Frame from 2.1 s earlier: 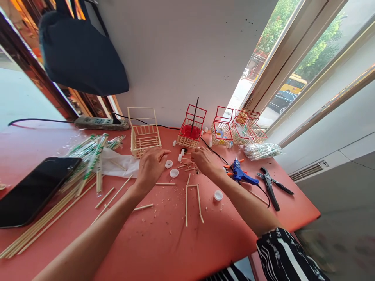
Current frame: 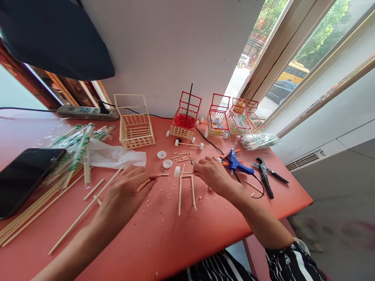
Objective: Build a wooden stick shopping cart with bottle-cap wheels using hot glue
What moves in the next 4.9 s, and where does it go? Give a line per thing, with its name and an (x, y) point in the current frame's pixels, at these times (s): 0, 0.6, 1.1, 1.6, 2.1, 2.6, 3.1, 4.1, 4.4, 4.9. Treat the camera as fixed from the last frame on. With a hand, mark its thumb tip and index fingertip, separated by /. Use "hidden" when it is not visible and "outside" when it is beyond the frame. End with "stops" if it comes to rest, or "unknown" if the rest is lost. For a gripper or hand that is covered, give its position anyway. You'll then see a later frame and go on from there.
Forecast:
U-shaped wooden stick frame: (186, 190) (186, 190) (187, 189) (179, 192) (180, 191) stops
left hand: (159, 180)/(162, 180) (174, 191)/(181, 194) (180, 187)/(176, 193) (175, 185)/(171, 193) (180, 183)/(177, 189) (181, 184)/(178, 187) (181, 184)/(180, 183) (182, 185)/(180, 185) (184, 182)/(183, 179) (185, 179)/(184, 181)
right hand: (196, 172)/(197, 175) (194, 168)/(194, 169) (193, 168)/(193, 169) (193, 169)/(192, 170) (192, 172)/(190, 174) (191, 173)/(189, 176) (192, 173)/(189, 175) (191, 175)/(189, 176) (190, 175)/(187, 177) (188, 174)/(185, 176)

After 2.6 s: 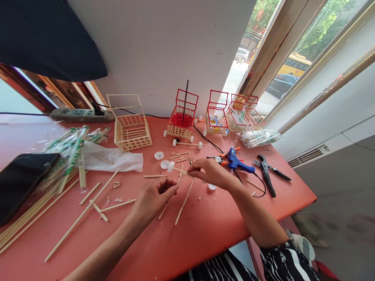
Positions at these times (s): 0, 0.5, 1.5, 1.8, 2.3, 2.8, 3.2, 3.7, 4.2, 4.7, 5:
U-shaped wooden stick frame: (179, 194) (180, 193) (180, 194) (179, 195) (179, 195) (179, 196) (183, 198) (186, 200) (187, 199) (188, 196) (187, 194)
left hand: (179, 185)/(176, 188) (179, 185)/(179, 184) (180, 186)/(179, 186) (182, 183)/(182, 180) (182, 181)/(182, 181) (181, 181)/(182, 181) (185, 185)/(184, 183) (186, 190)/(183, 195) (187, 189)/(182, 198) (178, 181)/(172, 194) (173, 169)/(177, 169)
right hand: (189, 173)/(187, 176) (191, 174)/(187, 175) (189, 175)/(188, 176) (188, 175)/(185, 178) (186, 174)/(183, 177) (185, 176)/(183, 178) (189, 172)/(185, 174) (190, 172)/(188, 174) (199, 190)/(205, 198) (197, 190)/(201, 201) (197, 187)/(200, 199)

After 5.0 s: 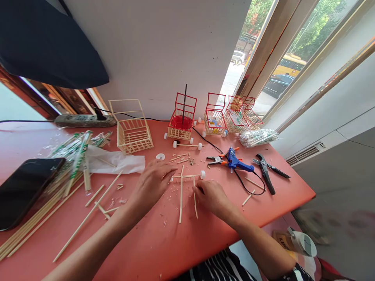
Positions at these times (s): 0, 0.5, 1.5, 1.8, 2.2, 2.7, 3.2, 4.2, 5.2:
left hand: (175, 169)/(179, 170) (177, 173)/(182, 176) (178, 174)/(180, 180) (179, 175)/(182, 177) (179, 175)/(181, 180) (179, 176)/(181, 181) (179, 176)/(182, 180) (177, 170)/(180, 173) (168, 185)/(176, 182)
right hand: (198, 187)/(201, 198) (195, 185)/(198, 194) (196, 184)/(198, 193) (196, 185)/(198, 193) (196, 184)/(198, 192) (196, 185)/(198, 192) (196, 185)/(197, 191) (196, 189)/(200, 195) (223, 168)/(219, 168)

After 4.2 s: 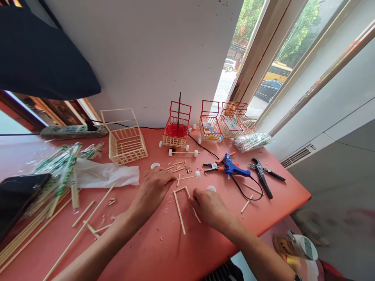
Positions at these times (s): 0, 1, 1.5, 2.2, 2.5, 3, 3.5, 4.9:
stick axle with two white cap wheels: (183, 179) (182, 190) (179, 192) (184, 196) (174, 184) (176, 181) (174, 184) (170, 181)
left hand: (174, 179)/(177, 182) (164, 196)/(172, 192) (161, 203)/(169, 196) (167, 199)/(175, 197) (162, 187)/(167, 189) (170, 183)/(174, 185) (163, 186)/(166, 178) (160, 187)/(163, 190)
right hand: (194, 197)/(198, 204) (220, 175)/(216, 176) (212, 188)/(209, 187) (210, 184)/(206, 181) (194, 177)/(188, 173) (187, 179)/(184, 180) (185, 180)/(184, 183) (191, 195)/(192, 197)

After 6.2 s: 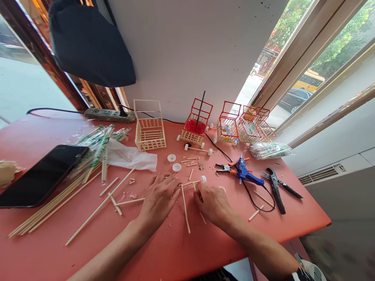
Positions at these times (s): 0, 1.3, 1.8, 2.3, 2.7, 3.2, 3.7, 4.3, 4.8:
right hand: (198, 191)/(200, 195) (198, 193)/(199, 196) (198, 192)/(199, 196) (199, 192)/(200, 195) (196, 191)/(201, 195) (203, 180)/(196, 180) (198, 191)/(197, 194) (197, 195)/(195, 200) (197, 195)/(195, 198)

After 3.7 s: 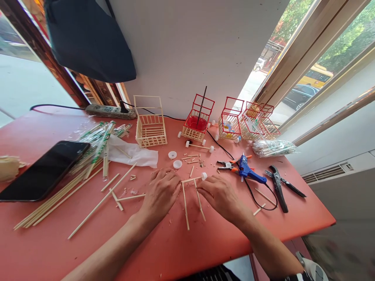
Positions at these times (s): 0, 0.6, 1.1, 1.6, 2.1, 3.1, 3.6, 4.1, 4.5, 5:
left hand: (179, 182)/(180, 186) (179, 182)/(180, 187) (179, 181)/(180, 184) (180, 182)/(181, 187) (181, 182)/(181, 187) (181, 182)/(181, 187) (181, 181)/(182, 186) (183, 183)/(183, 188) (177, 180)/(183, 174) (181, 182)/(182, 185)
right hand: (198, 188)/(198, 192) (198, 193)/(195, 197) (198, 192)/(196, 196) (198, 191)/(196, 195) (197, 191)/(195, 193) (199, 192)/(201, 195) (201, 181)/(198, 178) (198, 180)/(197, 182) stops

